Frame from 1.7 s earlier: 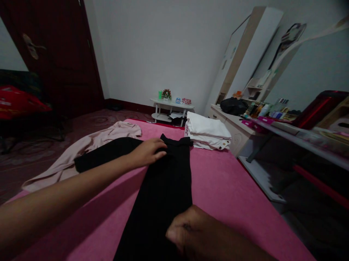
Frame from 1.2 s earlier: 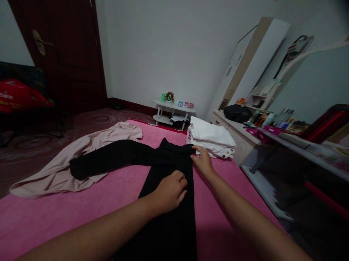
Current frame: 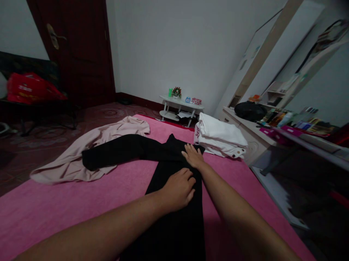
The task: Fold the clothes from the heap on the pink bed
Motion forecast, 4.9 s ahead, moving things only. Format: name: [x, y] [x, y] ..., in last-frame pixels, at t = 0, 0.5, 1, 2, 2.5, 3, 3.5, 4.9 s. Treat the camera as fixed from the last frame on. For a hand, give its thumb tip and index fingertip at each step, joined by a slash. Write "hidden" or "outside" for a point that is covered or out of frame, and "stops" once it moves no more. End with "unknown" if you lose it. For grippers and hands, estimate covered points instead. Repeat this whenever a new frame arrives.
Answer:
black and gray sweater: [174, 180] [171, 194] [170, 193] [176, 182] [172, 199] [172, 225] outside outside
left hand: [195, 191]/[196, 186] [183, 178]/[189, 175] [122, 153]/[120, 137] unknown
right hand: [183, 152]/[186, 146] [177, 159]/[179, 150] [177, 158]/[181, 150] [197, 152]/[191, 156] [189, 159]/[184, 151] [188, 185]/[189, 169] outside outside

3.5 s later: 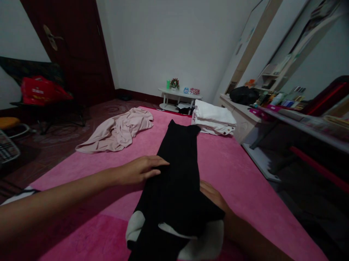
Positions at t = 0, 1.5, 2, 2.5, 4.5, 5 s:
black and gray sweater: [177, 178] [173, 181] [174, 181] [175, 168] [180, 144] [179, 161]
right hand: [193, 199]/[184, 186] [207, 189]/[202, 187] [208, 197]/[202, 190] [191, 236]/[179, 237] unknown

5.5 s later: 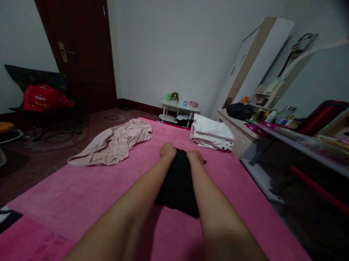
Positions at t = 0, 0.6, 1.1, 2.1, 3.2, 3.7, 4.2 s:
left hand: [176, 148]/[173, 147] [170, 147]/[173, 142] [179, 149]/[179, 148] [172, 141]/[171, 142] [173, 146]/[167, 146] [169, 153]/[164, 153] [174, 147]/[170, 140]

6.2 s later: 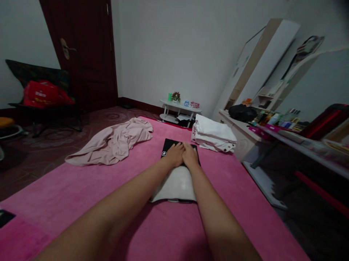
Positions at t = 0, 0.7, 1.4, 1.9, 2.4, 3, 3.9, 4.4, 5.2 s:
black and gray sweater: [178, 171] [178, 173] [176, 172] [175, 173] [179, 170] [186, 171] [216, 156] [230, 158] [231, 159]
right hand: [187, 146]/[183, 136] [186, 162]/[188, 153] [183, 149]/[182, 143] [185, 163]/[190, 155] [186, 164]/[196, 154] [172, 176]/[177, 153] [217, 156]/[204, 146] [237, 160]/[224, 150] [219, 168]/[212, 150]

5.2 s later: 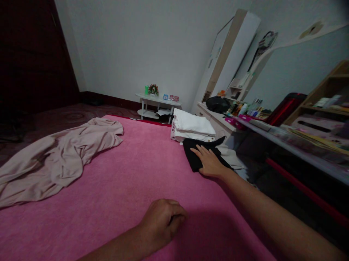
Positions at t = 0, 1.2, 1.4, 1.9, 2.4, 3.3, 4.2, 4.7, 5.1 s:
black and gray sweater: [213, 158] [208, 161] [207, 162] [205, 173] stops
light pink shirt: [61, 157] [61, 157] [61, 157] [61, 157] [63, 155] [124, 183] [109, 196] [114, 212] hidden
left hand: [181, 218]/[188, 226] [181, 222]/[189, 224] [180, 224]/[189, 222] [161, 201]/[172, 200] [82, 139]/[67, 136] outside/[164, 251] [142, 170]/[136, 147] [140, 159]/[145, 146] unknown

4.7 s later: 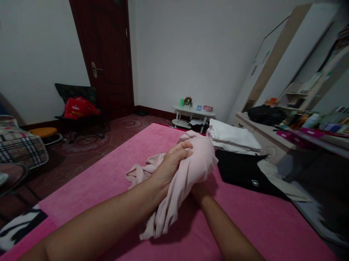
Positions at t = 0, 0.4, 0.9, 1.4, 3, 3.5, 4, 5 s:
light pink shirt: [183, 178] hidden [170, 176] [170, 180] [158, 166] [167, 170] [175, 174] [175, 161]
left hand: [194, 152]/[194, 145] [161, 120]/[166, 110] [153, 154]/[154, 150] [157, 160]/[158, 154] unknown

